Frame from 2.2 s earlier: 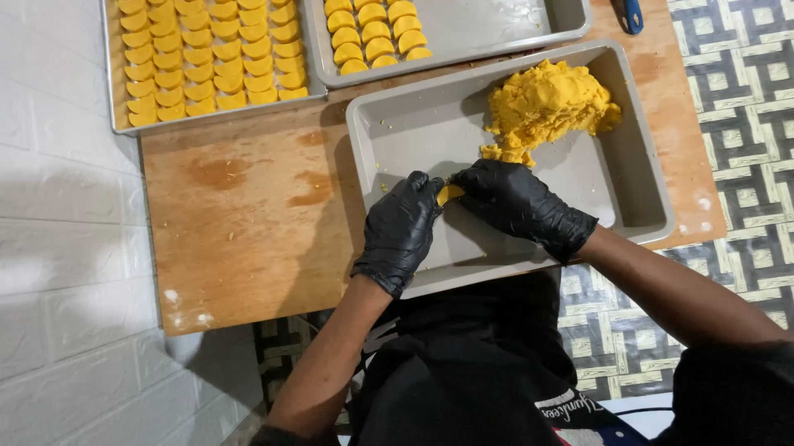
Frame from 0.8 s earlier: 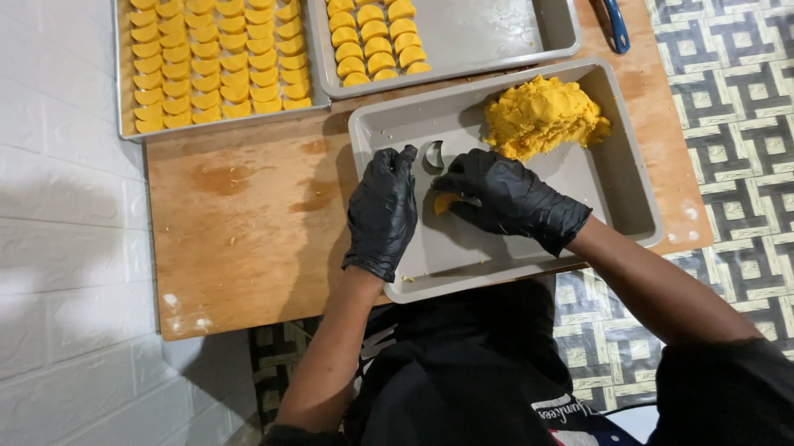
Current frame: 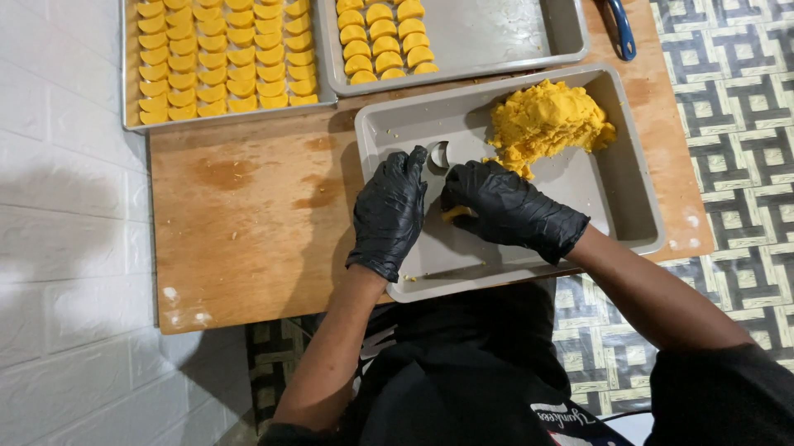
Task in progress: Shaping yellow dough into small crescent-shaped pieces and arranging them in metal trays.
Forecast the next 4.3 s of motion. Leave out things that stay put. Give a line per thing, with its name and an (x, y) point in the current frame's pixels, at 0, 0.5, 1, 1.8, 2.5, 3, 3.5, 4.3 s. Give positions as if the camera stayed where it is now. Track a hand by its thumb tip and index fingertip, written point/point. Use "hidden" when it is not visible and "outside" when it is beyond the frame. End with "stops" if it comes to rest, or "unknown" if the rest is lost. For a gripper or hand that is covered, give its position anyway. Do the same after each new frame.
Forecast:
metal crescent cutter: (439, 155) (439, 155) (439, 155) (439, 155) (439, 155) (450, 170) (459, 183) (457, 184)
yellow dough crescent: (455, 213) (437, 20) outside outside outside outside hidden hidden
yellow dough crescent: hidden hidden hidden hidden hidden (501, 165) (468, 176) (461, 177)
left hand: (429, 180)/(419, 150) (427, 192)/(426, 153) (419, 186)/(429, 149) (429, 185)/(427, 151) (432, 190)/(425, 150) (455, 182)/(459, 145) (456, 201)/(453, 167) (460, 202)/(452, 166)
right hand: (447, 223)/(447, 201) (432, 32)/(431, 15) outside outside (468, 78)/(452, 74) (507, 168)/(494, 143) (464, 184)/(463, 158) (452, 179)/(452, 157)

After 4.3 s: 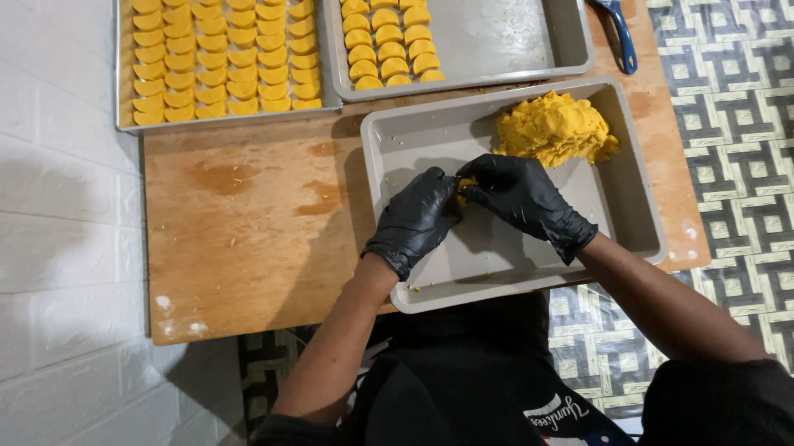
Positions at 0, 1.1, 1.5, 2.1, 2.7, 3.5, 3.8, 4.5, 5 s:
left hand: (462, 212)/(455, 175) (460, 208)/(456, 179) (454, 195)/(457, 192) (450, 195)/(455, 191) (458, 195)/(460, 193) (453, 221)/(437, 185) (482, 232)/(460, 182) (477, 232)/(448, 189) (454, 209)/(454, 189)
right hand: (459, 190)/(459, 169) (488, 209)/(487, 183) (455, 209)/(472, 186) (476, 199)/(479, 188) (463, 204)/(470, 189) (470, 208)/(467, 201) (474, 210)/(470, 186) (492, 196)/(496, 191) (485, 213)/(490, 206)

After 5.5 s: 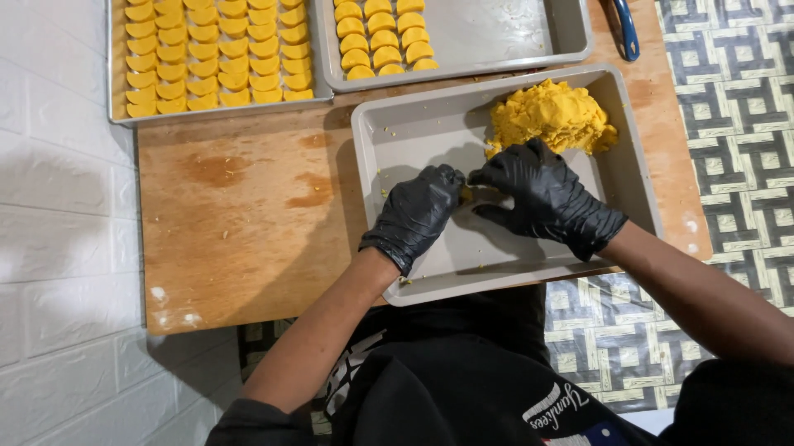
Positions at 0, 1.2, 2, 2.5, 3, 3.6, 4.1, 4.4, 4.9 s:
metal crescent cutter: (464, 195) (452, 194) (455, 192) (446, 195) (457, 191) stops
yellow dough crescent: (465, 195) (452, 193) (456, 193) (446, 195) (458, 190) stops
left hand: (458, 193)/(458, 179) (452, 225)/(422, 183) (464, 245)/(443, 178) (452, 211)/(413, 169) (446, 204)/(441, 171) (445, 202)/(444, 186) (485, 229)/(480, 211) (444, 204)/(436, 188) (450, 196)/(446, 185)
right hand: (470, 204)/(477, 181) (465, 215)/(451, 174) (474, 223)/(456, 178) (459, 230)/(442, 177) (459, 216)/(450, 159) (471, 197)/(464, 177) (498, 188)/(498, 172) (470, 204)/(468, 176) (464, 200)/(473, 189)

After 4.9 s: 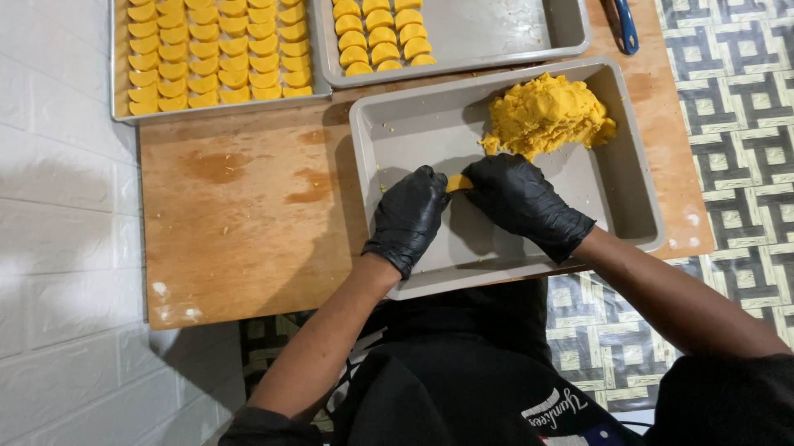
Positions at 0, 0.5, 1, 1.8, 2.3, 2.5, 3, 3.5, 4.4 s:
metal crescent cutter: (458, 183) (458, 183) (459, 183) (458, 182) (457, 182) (456, 190) (447, 256) stops
yellow dough crescent: (458, 182) (458, 182) (460, 185) (458, 185) (457, 186) (456, 189) (450, 191) (452, 197) outside
left hand: (448, 192)/(444, 181) (446, 192)/(443, 177) (446, 193)/(445, 173) (443, 196)/(443, 172) (445, 195)/(441, 173) (444, 201)/(440, 181) (431, 240)/(433, 214) (446, 239)/(438, 208) (325, 209)/(308, 184)
right hand: (462, 196)/(471, 185) (461, 195)/(467, 176) (463, 200)/(469, 177) (464, 200)/(466, 174) (465, 196)/(467, 176) (463, 203)/(465, 184) (447, 197)/(434, 171) (445, 207)/(439, 185) outside

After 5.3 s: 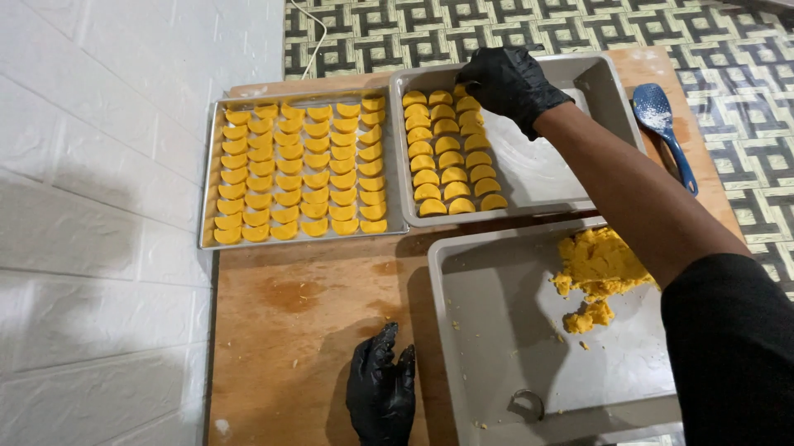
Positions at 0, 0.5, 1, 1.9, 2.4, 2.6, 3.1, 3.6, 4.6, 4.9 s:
mound of yellow dough: (600, 263) (600, 263) (600, 263) (600, 263) (600, 263) (600, 263) (600, 263) (600, 263) (600, 263) (610, 249)
left hand: (405, 351)/(393, 326) (406, 349)/(393, 325) (405, 350)/(392, 327) (404, 351)/(394, 327) (406, 355)/(394, 331) (409, 358)/(394, 332) (588, 386)/(536, 355) (554, 374)/(543, 365) (577, 308)/(572, 285) (577, 307)/(575, 297)
right hand: (464, 83)/(455, 78) (464, 85)/(453, 81) (468, 89)/(460, 82) (485, 78)/(477, 76) (509, 84)/(493, 80) (553, 125)/(534, 119) (621, 341)/(597, 329) (591, 320)/(588, 304) (673, 296)/(659, 317) (692, 273)/(689, 266)

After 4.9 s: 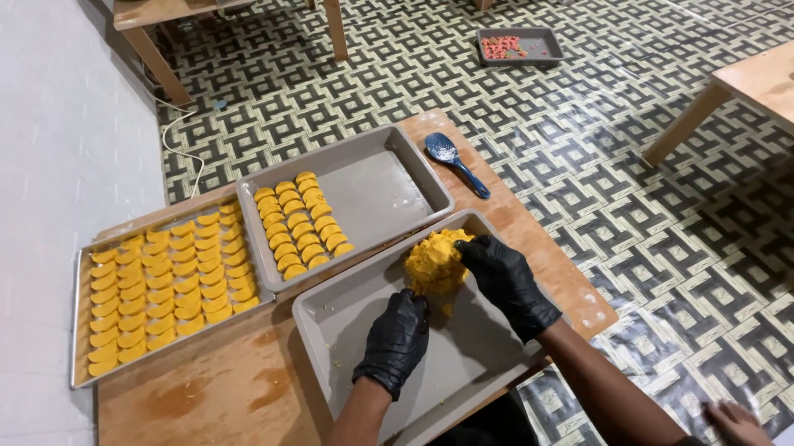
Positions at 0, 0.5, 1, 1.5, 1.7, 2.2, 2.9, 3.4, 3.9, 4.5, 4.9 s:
metal crescent cutter: hidden hidden hidden hidden hidden hidden hidden (424, 319) (416, 319) (396, 338) (391, 338)
small lump of yellow dough: hidden hidden hidden hidden hidden hidden hidden hidden (475, 281) (418, 323) (415, 332)
left hand: (424, 313)/(422, 306) (422, 317)/(420, 297) (426, 310)/(427, 301) (424, 310)/(423, 305) (423, 314)/(419, 311) (426, 317)/(421, 293) (426, 322)/(421, 299) (426, 327)/(422, 304) (419, 327)/(416, 306) (401, 342)/(392, 320) (394, 342)/(388, 322)
right hand: (463, 254)/(461, 250) (462, 270)/(444, 263) (446, 268)/(438, 240) (445, 268)/(433, 252) (441, 270)/(431, 247) (444, 291)/(435, 277) (456, 297)/(446, 283) (455, 299)/(449, 281) (464, 289)/(466, 269) (412, 333)/(401, 323) (411, 325)/(407, 322)

